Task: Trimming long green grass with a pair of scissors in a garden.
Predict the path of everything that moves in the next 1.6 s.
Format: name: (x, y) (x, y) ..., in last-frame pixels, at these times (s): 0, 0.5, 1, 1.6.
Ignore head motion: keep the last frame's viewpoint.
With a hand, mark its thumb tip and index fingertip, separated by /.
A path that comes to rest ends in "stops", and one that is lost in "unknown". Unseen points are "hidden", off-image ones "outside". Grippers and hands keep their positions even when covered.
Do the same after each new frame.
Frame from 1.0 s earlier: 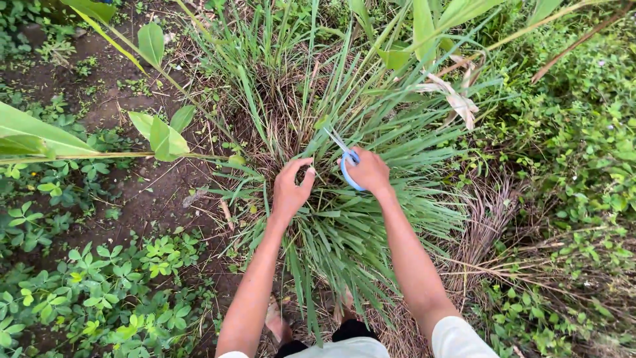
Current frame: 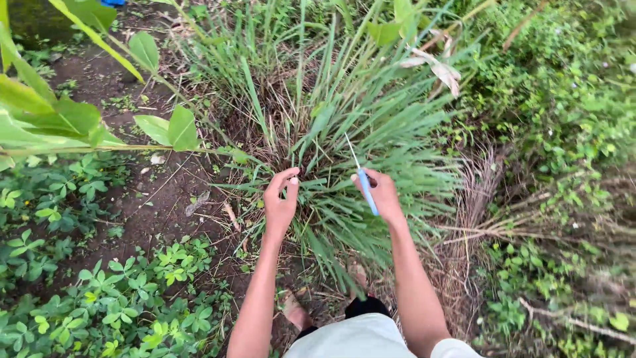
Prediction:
blue-handled scissors: (361, 172) (358, 194) (371, 216) (370, 269)
left hand: (294, 179)/(296, 170) (298, 198)/(301, 186) (309, 244)/(309, 230) (317, 325)/(313, 309)
right hand: (353, 179)/(356, 180) (350, 202)/(351, 191) (365, 231)/(360, 213) (370, 287)/(358, 270)

